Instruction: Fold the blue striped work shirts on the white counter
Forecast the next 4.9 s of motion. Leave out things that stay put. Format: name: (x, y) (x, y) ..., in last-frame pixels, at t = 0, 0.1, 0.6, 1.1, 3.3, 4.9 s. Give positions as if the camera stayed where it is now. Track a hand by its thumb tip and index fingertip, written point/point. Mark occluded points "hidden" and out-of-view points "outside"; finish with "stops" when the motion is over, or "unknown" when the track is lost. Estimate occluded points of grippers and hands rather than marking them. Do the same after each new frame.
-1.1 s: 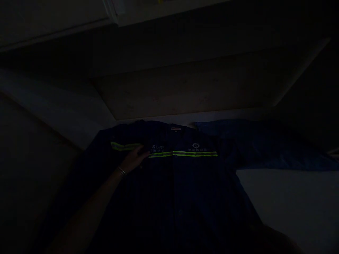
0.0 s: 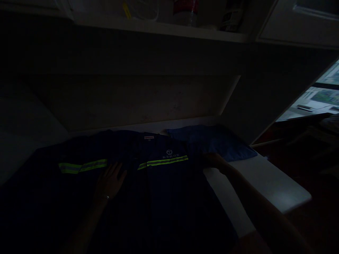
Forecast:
navy work shirt with reflective stripes and round logo: (162, 194) (162, 194) (162, 193) (163, 191) hidden (174, 220)
right hand: (203, 154)/(203, 156) (204, 156)/(204, 158) (208, 154)/(205, 149) (207, 150)/(205, 145) unknown

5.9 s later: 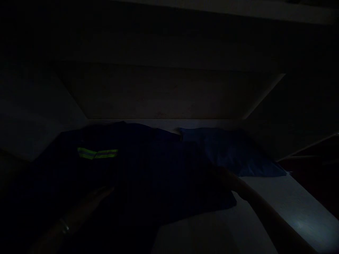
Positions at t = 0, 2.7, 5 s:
navy work shirt with reflective stripes and round logo: (175, 180) (230, 151) (256, 157)
navy work shirt with reflective stripes: (79, 176) (79, 176) (181, 205)
left hand: (111, 192)/(112, 190) (169, 207)/(169, 199) (165, 193)/(162, 176)
right hand: (211, 171)/(212, 172) (226, 168)/(222, 161) (225, 155)/(228, 146)

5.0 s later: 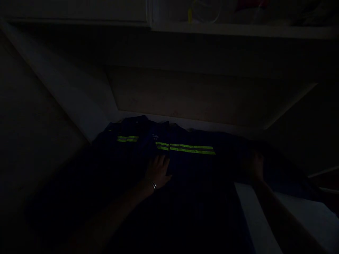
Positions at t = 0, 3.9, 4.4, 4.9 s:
navy work shirt with reflective stripes: (185, 187) (178, 151) (179, 150) (173, 154)
right hand: (235, 155)/(239, 148) (201, 167)/(198, 164) (201, 171)/(198, 164) (200, 128)/(199, 127)

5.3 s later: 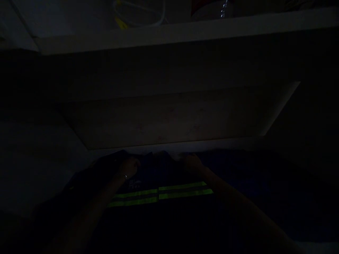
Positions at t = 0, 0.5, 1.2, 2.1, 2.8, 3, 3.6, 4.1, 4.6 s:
navy work shirt with reflective stripes: (162, 215) (159, 222) (156, 238) (158, 238) (159, 237) (159, 235) (159, 234) (160, 233) (160, 221)
left hand: (136, 167)/(141, 164) (143, 154)/(141, 152) (132, 174)/(133, 174) (136, 164)/(138, 162) (154, 175)/(163, 162) (156, 171)/(164, 167) (150, 162)/(158, 160) (157, 161)/(159, 154) (144, 168)/(140, 175)
right hand: (184, 164)/(181, 163) (188, 211)/(184, 209) (168, 191)/(164, 186) (163, 201)/(165, 183) (169, 181)/(164, 171) (167, 180)/(167, 174) (168, 177)/(171, 175) (162, 171)/(166, 168) (168, 171)/(167, 160)

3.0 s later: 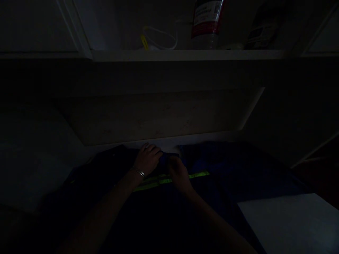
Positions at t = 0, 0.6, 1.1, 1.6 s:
left hand: (158, 159)/(164, 156) (152, 152)/(158, 150) (158, 151)/(159, 145) (144, 160)/(140, 166)
right hand: (168, 165)/(167, 160) (169, 162)/(170, 162) (163, 159)/(166, 156) (166, 160)/(165, 151)

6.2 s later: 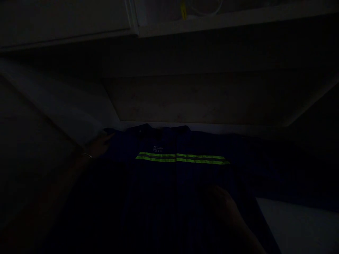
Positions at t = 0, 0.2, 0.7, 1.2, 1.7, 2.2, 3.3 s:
navy work shirt with reflective stripes: (175, 194) (175, 195) (184, 189) (183, 183) (185, 185) (191, 182) (182, 186)
left hand: (113, 142)/(115, 133) (131, 148)/(137, 135) (157, 150)/(156, 143) (160, 152)/(158, 140) (165, 158)/(164, 149) (167, 161)/(165, 151) (166, 160)/(165, 152)
right hand: (208, 194)/(204, 190) (208, 194)/(203, 191) (209, 194)/(204, 191) (209, 194)/(204, 190) (267, 166)/(267, 165) unknown

